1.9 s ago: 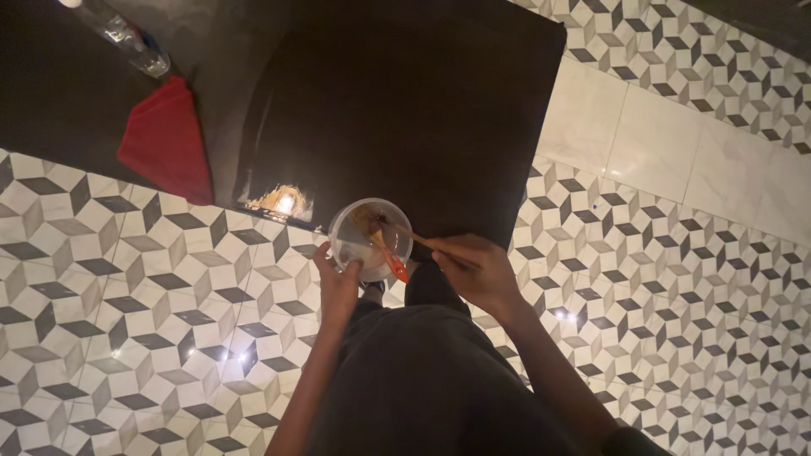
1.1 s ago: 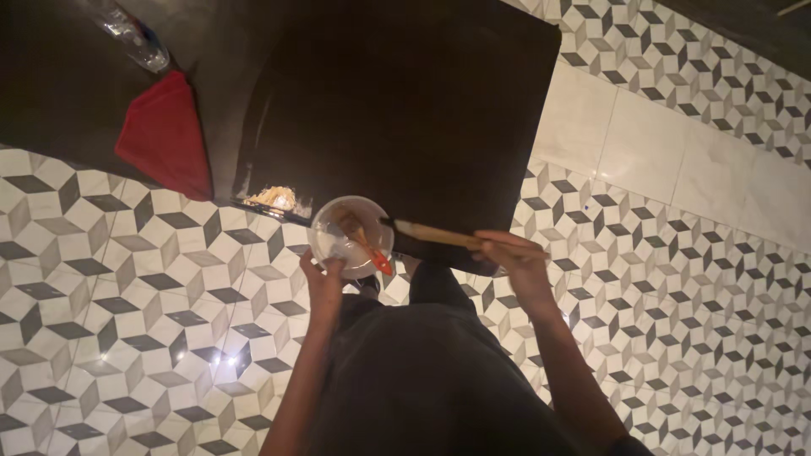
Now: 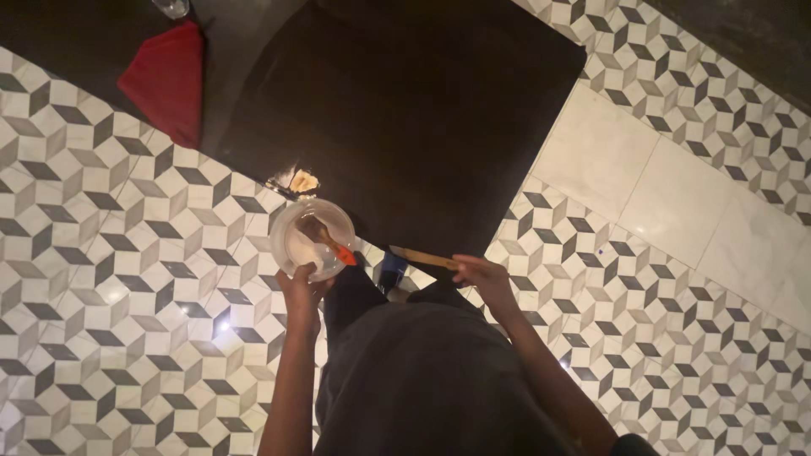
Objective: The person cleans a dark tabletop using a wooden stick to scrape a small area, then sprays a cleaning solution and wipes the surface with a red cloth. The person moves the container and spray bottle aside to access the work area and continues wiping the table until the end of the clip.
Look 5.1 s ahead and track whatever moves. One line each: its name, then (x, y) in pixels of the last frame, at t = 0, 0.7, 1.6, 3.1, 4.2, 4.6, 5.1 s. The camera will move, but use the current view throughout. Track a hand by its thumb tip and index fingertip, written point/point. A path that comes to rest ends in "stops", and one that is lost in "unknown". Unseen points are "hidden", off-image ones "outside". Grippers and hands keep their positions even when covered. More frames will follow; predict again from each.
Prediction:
clear plastic tub with orange-handled brush: (312, 238) (315, 244) (315, 247) (319, 249) (322, 250) (323, 255) (330, 254)
long wooden-handled brush: (444, 262) (462, 224) (510, 154) (452, 232) (459, 252) (475, 228) (499, 194)
left hand: (309, 265)/(293, 259) (312, 269)/(298, 264) (312, 273)/(299, 268) (315, 274)/(299, 268) (318, 276)/(303, 265) (318, 280)/(303, 272) (324, 278)/(310, 271)
right hand: (461, 266)/(455, 256) (482, 231)/(477, 223) (529, 161)/(525, 153) (477, 236)/(469, 228) (482, 257)/(476, 250) (497, 234)/(491, 226) (517, 202)/(514, 192)

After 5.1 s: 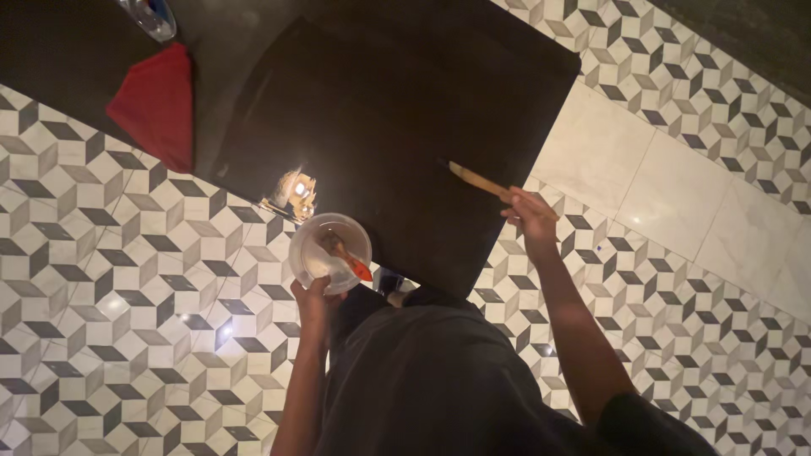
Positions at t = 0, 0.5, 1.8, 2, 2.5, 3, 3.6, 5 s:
long wooden-handled brush: (498, 190) (521, 167) (462, 244) (453, 257) (453, 270) (471, 248) (492, 214) (497, 213)
right hand: (516, 198)/(512, 188) (539, 174)/(536, 166) (488, 245)/(480, 239) (477, 259)/(470, 253) (476, 271)/(468, 266) (493, 254)/(486, 246) (514, 221)/(507, 212) (522, 223)/(514, 214)

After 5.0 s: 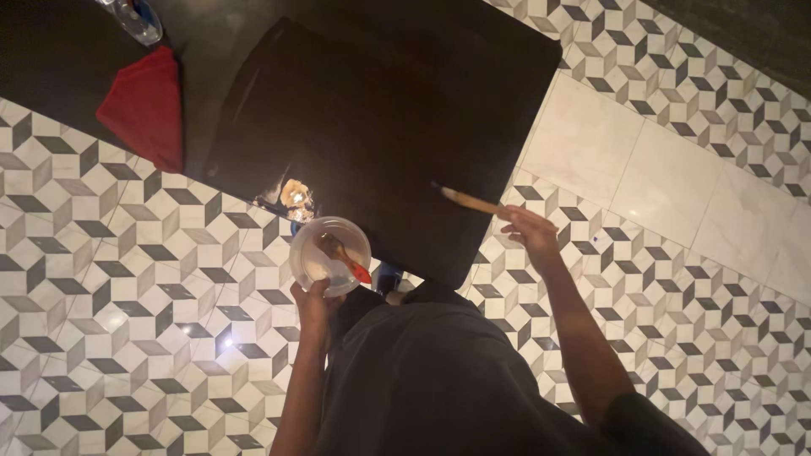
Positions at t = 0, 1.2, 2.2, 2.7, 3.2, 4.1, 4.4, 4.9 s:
long wooden-handled brush: (490, 208) (467, 273) (494, 219) (518, 182) (522, 189) (474, 269) (470, 277) (491, 256)
right hand: (515, 217)/(508, 208) (487, 272)/(478, 268) (515, 226)/(507, 219) (534, 187)/(530, 181) (538, 194)/(533, 188) (498, 272)/(487, 269) (495, 277)/(485, 274) (512, 261)/(503, 256)

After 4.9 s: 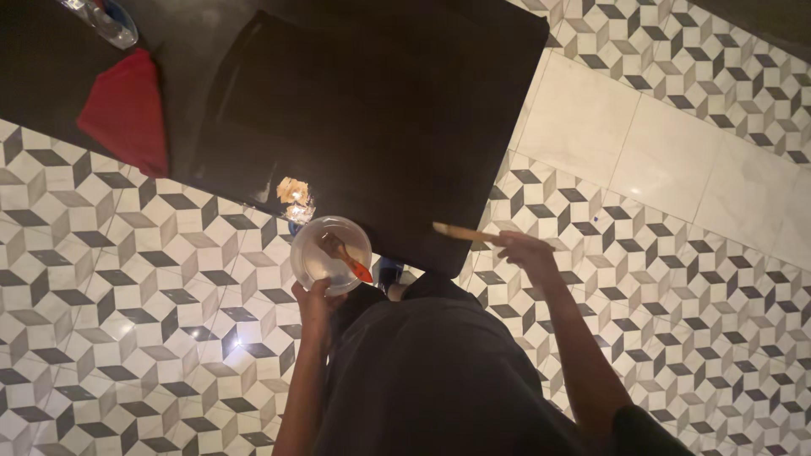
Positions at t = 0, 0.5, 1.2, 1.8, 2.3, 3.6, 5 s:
clear plastic tub with orange-handled brush: (331, 255) (328, 256) (330, 259) (342, 255) (344, 260) (356, 262) (359, 262)
long wooden-handled brush: (488, 238) (504, 196) (522, 161) (507, 222) (498, 271) (472, 313) (452, 299)
left hand: (325, 278)/(308, 273) (322, 280)/(306, 276) (323, 280)/(309, 277) (334, 282)/(318, 274) (334, 283)/(315, 273) (344, 282)/(324, 270) (346, 283)/(328, 269)
right hand: (509, 241)/(500, 237) (524, 200)/(518, 193) (538, 167)/(534, 160) (528, 226)/(521, 219) (521, 276)/(511, 269) (473, 345)/(472, 329) (454, 329)/(453, 312)

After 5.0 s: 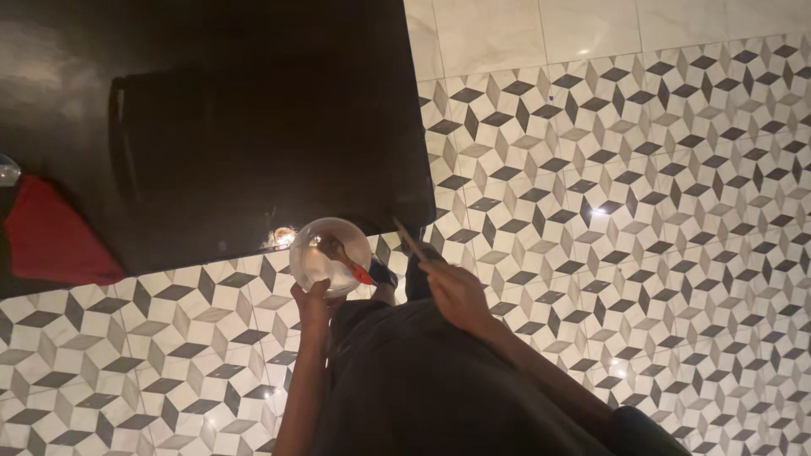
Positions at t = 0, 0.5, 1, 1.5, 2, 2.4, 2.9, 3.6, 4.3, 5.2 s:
long wooden-handled brush: (419, 252) (407, 246) (417, 229) (432, 210) (433, 208) (405, 209) (435, 182) (402, 150) (403, 197) (408, 105)
right hand: (433, 279)/(426, 264) (424, 274)/(416, 257) (428, 256)/(424, 242) (439, 238)/(434, 220) (437, 228)/(431, 210) (415, 230)/(408, 214) (446, 203)/(444, 181) (419, 169)/(407, 148) (422, 209)/(401, 195) (420, 118)/(405, 99)

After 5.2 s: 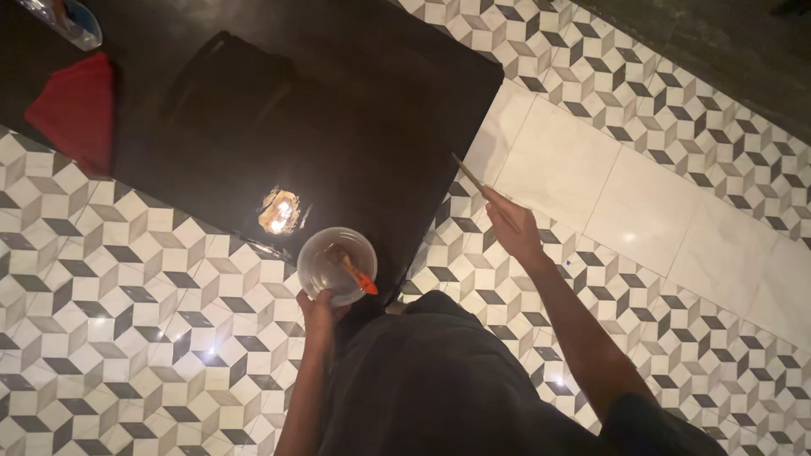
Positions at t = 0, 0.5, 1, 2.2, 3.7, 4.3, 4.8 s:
clear plastic tub with orange-handled brush: (337, 266) (339, 263) (339, 264) (332, 260) (318, 233) (284, 240) (280, 246)
long wooden-handled brush: (484, 191) (459, 253) (474, 244) (464, 298) (350, 240) (374, 187) (389, 132)
left hand: (329, 289)/(312, 282) (331, 287)/(316, 281) (331, 288)/(313, 279) (325, 283)/(307, 275) (304, 255)/(274, 243) (272, 263)/(257, 259) (268, 267)/(251, 265)
right hand: (488, 206)/(484, 186) (472, 275)/(462, 254) (482, 261)/(474, 242) (480, 319)/(469, 298) (373, 256)/(365, 237) (393, 196)/(386, 181) (401, 152)/(400, 134)

